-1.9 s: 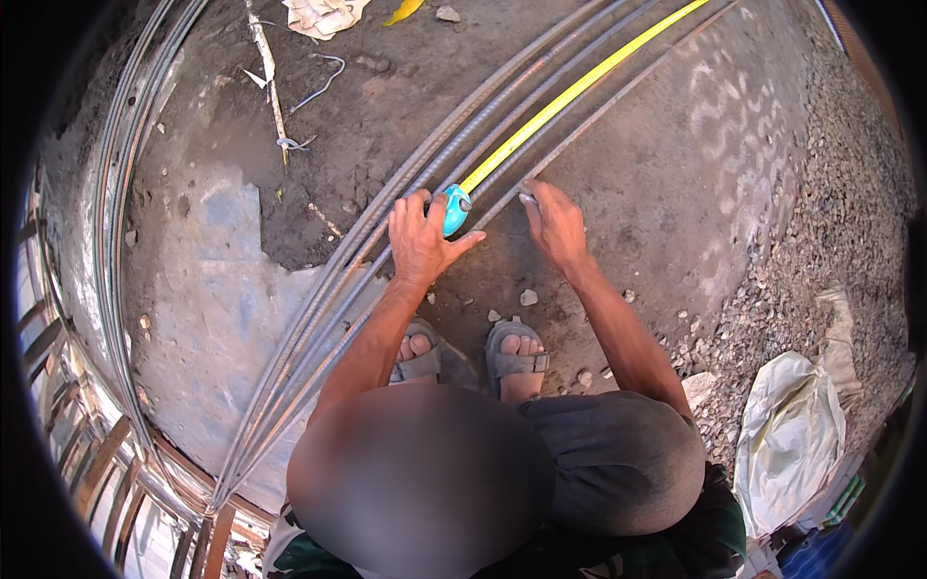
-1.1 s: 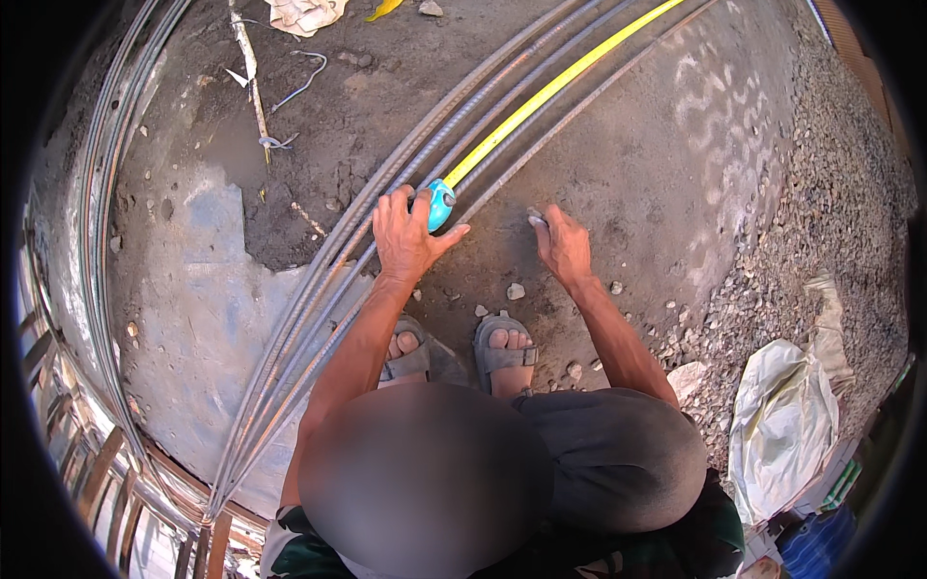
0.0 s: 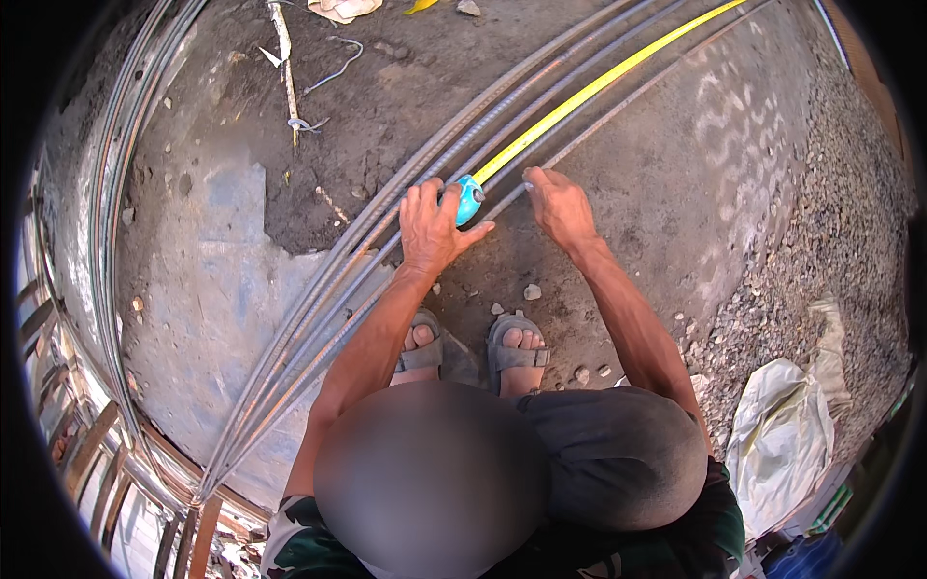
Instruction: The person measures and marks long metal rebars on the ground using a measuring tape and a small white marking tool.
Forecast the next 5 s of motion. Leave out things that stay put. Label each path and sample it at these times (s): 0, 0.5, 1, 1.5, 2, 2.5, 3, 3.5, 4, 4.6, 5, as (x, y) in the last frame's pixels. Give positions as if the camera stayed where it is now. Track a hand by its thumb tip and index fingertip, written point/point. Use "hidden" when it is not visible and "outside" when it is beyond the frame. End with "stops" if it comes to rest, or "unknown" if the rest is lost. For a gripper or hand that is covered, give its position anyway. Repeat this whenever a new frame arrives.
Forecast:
blue tape measure with yellow blade: (468, 198) (466, 201) (462, 193) (594, 199) (580, 207) (520, 247) (448, 307) (337, 392) (334, 381) (315, 397) (302, 438)
small white marking chalk: (529, 184) (561, 236) (565, 214) hidden hidden hidden hidden hidden hidden hidden hidden
left hand: (486, 228)/(454, 189) (485, 231)/(455, 192) (468, 205)/(448, 186) (600, 213)/(590, 181) (593, 220)/(568, 201) (529, 259)/(511, 238) (451, 321)/(435, 296) (360, 403)/(334, 369) (349, 391)/(337, 360) (323, 403)/(317, 391) (310, 438)/(309, 431)
right hand: (536, 189)/(536, 185) (566, 234)/(567, 231) (563, 213)/(561, 210) (693, 103)/(684, 96) (643, 116)/(635, 110) (594, 150)/(586, 144) (544, 185)/(534, 185) (494, 219)/(486, 219) (423, 268)/(417, 268) (462, 262)/(459, 264) (443, 267)/(437, 269)

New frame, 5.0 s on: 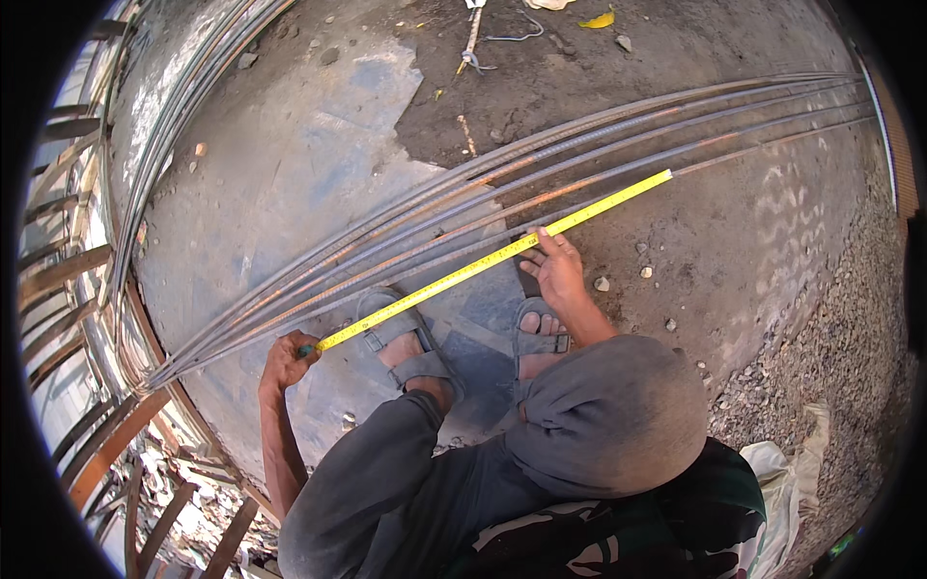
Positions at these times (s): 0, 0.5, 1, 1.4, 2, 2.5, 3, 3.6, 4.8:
blue tape measure with yellow blade: (309, 350) (303, 341) (300, 330) (302, 340) (307, 345) (307, 340) (306, 336) (305, 330) (349, 310)
left hand: (317, 354)/(319, 347) (311, 345)/(313, 335) (302, 334)/(305, 326) (294, 354)/(297, 349) (312, 346)/(311, 340) (312, 340)/(311, 335) (313, 334)/(312, 330) (310, 329)/(303, 319) (347, 308)/(344, 302)
right hand: (543, 231)/(534, 232) (565, 223)/(559, 221) (576, 247)/(570, 244) (556, 262)/(553, 265) (576, 226)/(569, 231) (589, 217)/(581, 223) (591, 212)/(586, 218) (600, 208)/(597, 212) (603, 207)/(600, 209)

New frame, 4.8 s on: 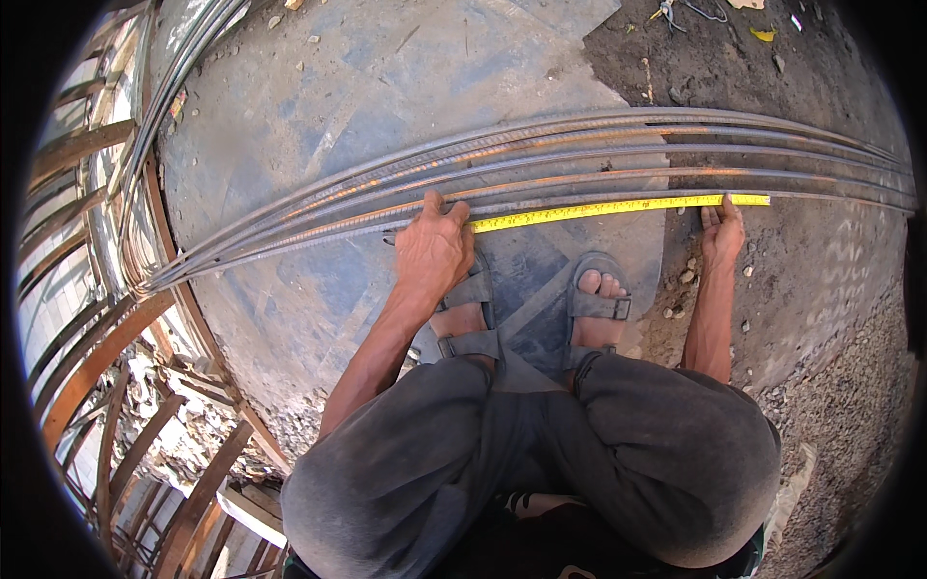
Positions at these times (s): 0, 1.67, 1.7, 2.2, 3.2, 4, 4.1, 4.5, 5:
blue tape measure with yellow blade: (466, 229) (463, 222) (469, 220) (464, 220) (476, 219) (483, 219) (484, 219) (484, 221) (481, 252)
small white marking chalk: hidden hidden hidden (684, 221) (592, 200) (500, 209) (494, 206) (487, 205) (494, 215)
left hand: (465, 225)/(460, 217) (467, 216)/(450, 202) (467, 216)/(451, 201) (461, 213)/(446, 198) (474, 216)/(458, 198) (476, 216)/(463, 201) (477, 216)/(463, 200) (476, 216)/(465, 205) (476, 245)/(470, 242)
right hand: (727, 195)/(722, 195) (701, 208)/(694, 204) (699, 209)/(692, 206) (688, 226)/(696, 225) (596, 202)/(599, 182) (510, 212)/(503, 194) (505, 211)/(497, 195) (500, 213)/(491, 198) (496, 221)/(503, 216)

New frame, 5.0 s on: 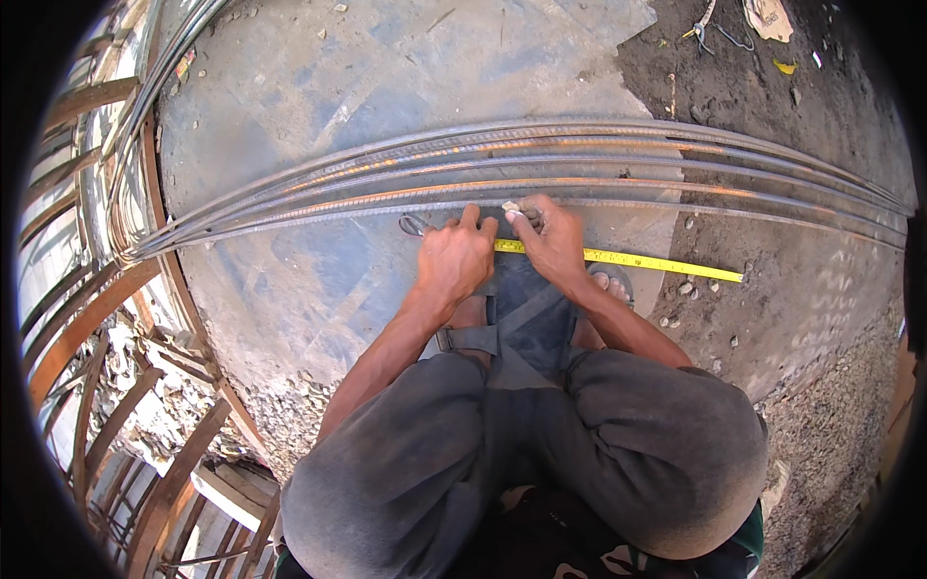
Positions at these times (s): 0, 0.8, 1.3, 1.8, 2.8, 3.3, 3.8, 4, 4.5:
blue tape measure with yellow blade: (492, 245) (455, 248) (455, 248) (457, 246) (447, 251) (446, 250) (447, 250) (448, 248) (469, 247)
small white marking chalk: (510, 208) (509, 207) (509, 221) (508, 204) (511, 199) (510, 224) (513, 201) (514, 201) (589, 216)
left hand: (488, 237)/(482, 233) (487, 260)/(483, 254) (485, 263)/(484, 257) (484, 264)/(486, 253) (487, 263)/(489, 254) (491, 263)/(491, 254) (489, 262)/(489, 255) (489, 262)/(491, 256) (482, 259)/(483, 250)
right hand: (512, 214)/(518, 211) (505, 214)/(523, 217) (509, 222)/(524, 223) (503, 207)/(520, 212) (507, 198)/(518, 213) (507, 219)/(522, 225) (510, 202)/(520, 216) (510, 201)/(524, 213) (600, 212)/(588, 212)

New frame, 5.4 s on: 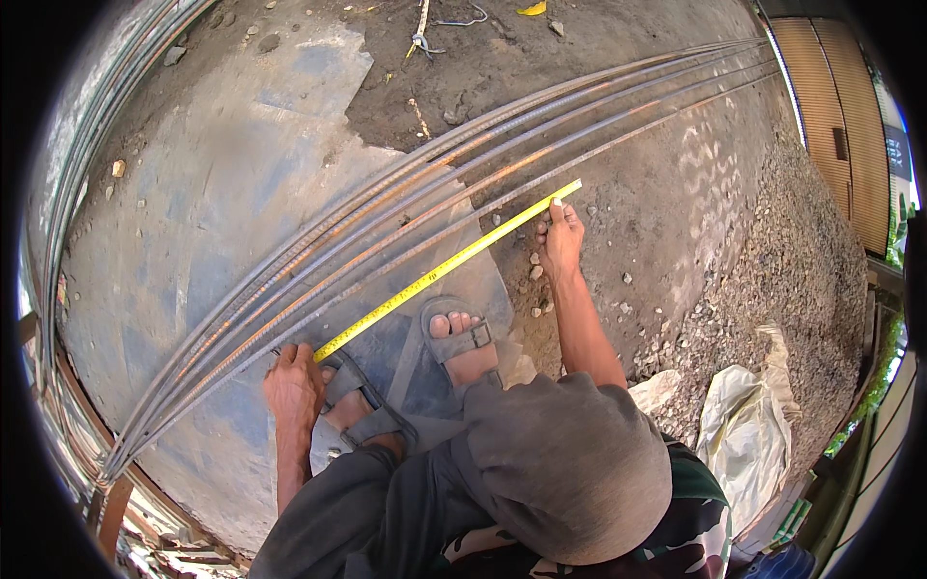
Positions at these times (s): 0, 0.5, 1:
blue tape measure with yellow blade: (311, 359) (346, 338) (347, 337)
small white marking chalk: (556, 203) (585, 170) (587, 166)
left hand: (311, 363)/(309, 363) (344, 346)/(342, 340) (345, 340)/(343, 339)
right hand: (554, 199)/(548, 209) (585, 167)/(578, 171) (587, 161)/(584, 167)

